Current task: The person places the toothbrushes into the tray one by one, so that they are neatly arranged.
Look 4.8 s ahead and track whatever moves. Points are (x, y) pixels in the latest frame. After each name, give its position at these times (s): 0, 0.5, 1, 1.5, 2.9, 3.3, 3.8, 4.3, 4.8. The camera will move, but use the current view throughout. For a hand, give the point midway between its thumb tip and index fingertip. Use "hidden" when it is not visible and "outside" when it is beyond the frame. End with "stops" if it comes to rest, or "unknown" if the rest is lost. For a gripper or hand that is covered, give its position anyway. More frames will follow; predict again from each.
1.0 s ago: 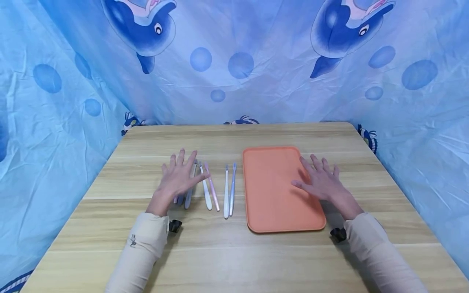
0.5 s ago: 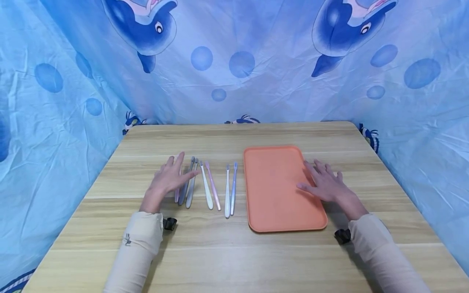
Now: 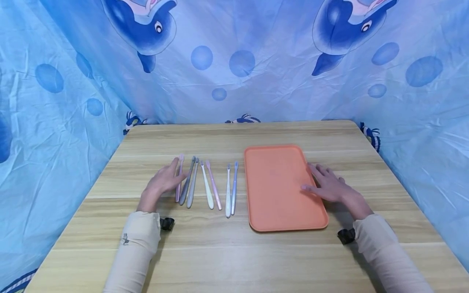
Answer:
pink toothbrush: (180, 179) (180, 179) (179, 179) (177, 180) (177, 178) (179, 171) (187, 163) (196, 162) (205, 164)
left hand: (176, 165) (173, 171) (174, 177) (174, 177) (173, 175) (176, 166) (183, 159) (191, 157) (199, 159)
right hand: (302, 176) (306, 182) (308, 185) (313, 189) stops

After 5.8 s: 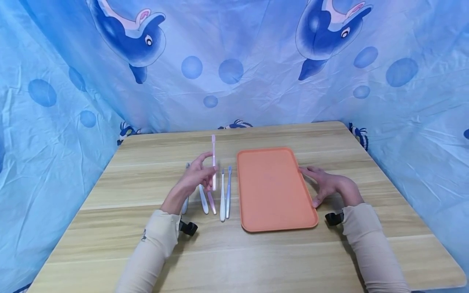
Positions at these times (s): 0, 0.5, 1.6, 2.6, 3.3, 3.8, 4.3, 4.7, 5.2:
pink toothbrush: (214, 163) (224, 163) (254, 163) (276, 165) (288, 169) (295, 172) (298, 175) (299, 177) (298, 181)
left hand: (212, 161) (222, 162) (253, 161) (276, 162) (288, 168) (295, 171) (297, 174) (299, 177) (298, 181)

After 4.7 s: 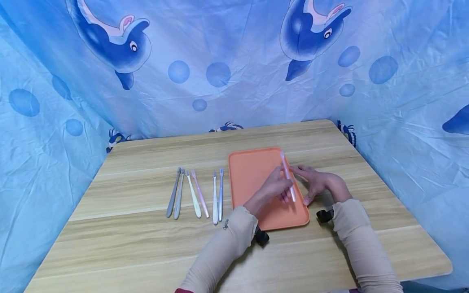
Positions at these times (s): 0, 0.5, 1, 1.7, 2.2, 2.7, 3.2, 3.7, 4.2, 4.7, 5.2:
left hand: (288, 176) (288, 180) (290, 183) (288, 183) (289, 182) (288, 183) (289, 173) (292, 165) (281, 161) (266, 159) (250, 157)

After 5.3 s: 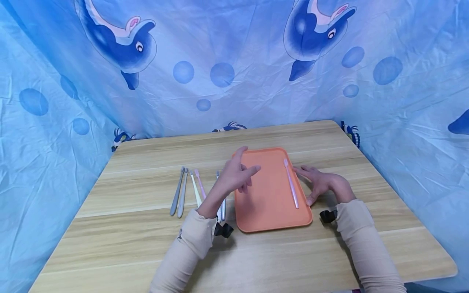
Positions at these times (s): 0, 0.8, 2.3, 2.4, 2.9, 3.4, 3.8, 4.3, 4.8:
left hand: (250, 156) (219, 152) (175, 160) (173, 161) (171, 169) (172, 179) (173, 183) (174, 186) (175, 187)

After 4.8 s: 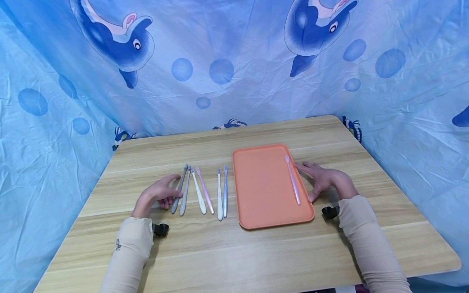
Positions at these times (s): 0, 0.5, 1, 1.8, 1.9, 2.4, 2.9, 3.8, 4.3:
dark gray toothbrush: (179, 190) (180, 190) (180, 189) (181, 183) (182, 182) (184, 179) (191, 176) (206, 174) (216, 171)
left hand: (176, 186) (177, 186) (177, 185) (177, 178) (177, 178) (180, 175) (186, 173) (202, 170) (211, 167)

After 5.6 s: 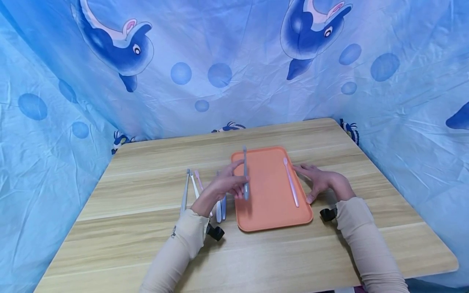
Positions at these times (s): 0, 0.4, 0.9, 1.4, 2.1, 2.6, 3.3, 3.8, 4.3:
dark gray toothbrush: (246, 173) (255, 174) (266, 177) (273, 178) (280, 180) (283, 181) (286, 185) stops
left hand: (244, 170) (254, 171) (265, 173) (271, 175) (279, 177) (282, 179) stops

